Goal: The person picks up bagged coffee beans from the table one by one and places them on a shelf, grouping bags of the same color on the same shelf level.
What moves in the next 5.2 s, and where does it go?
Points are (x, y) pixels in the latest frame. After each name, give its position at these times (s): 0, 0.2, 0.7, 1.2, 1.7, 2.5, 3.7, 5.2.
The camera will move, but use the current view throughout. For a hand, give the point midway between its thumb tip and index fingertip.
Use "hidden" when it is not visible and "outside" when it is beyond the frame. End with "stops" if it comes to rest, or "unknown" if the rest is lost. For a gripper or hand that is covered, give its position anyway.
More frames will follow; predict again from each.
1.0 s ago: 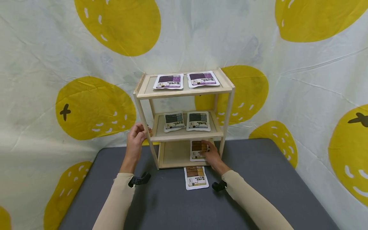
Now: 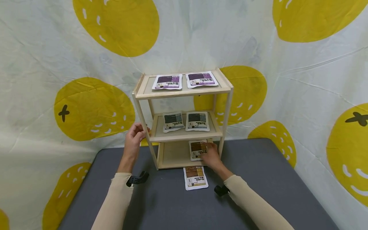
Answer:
brown and white coffee bag: (195, 178) (195, 178) (195, 178) (195, 178) (193, 180) (193, 183) stops
right hand: (206, 150) (205, 150) (203, 157) (199, 168) (197, 174) (196, 179) (197, 178) (197, 175)

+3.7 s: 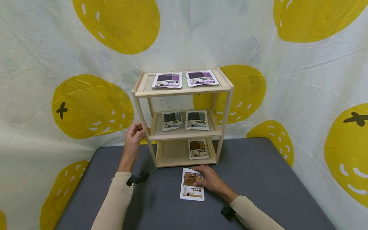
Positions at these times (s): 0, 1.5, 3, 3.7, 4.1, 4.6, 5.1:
brown and white coffee bag: (193, 184) (194, 183) (187, 171) (181, 159) (179, 154) (177, 152) (175, 152)
right hand: (196, 177) (196, 174) (194, 166) (190, 157) (188, 152) (186, 148) (185, 149)

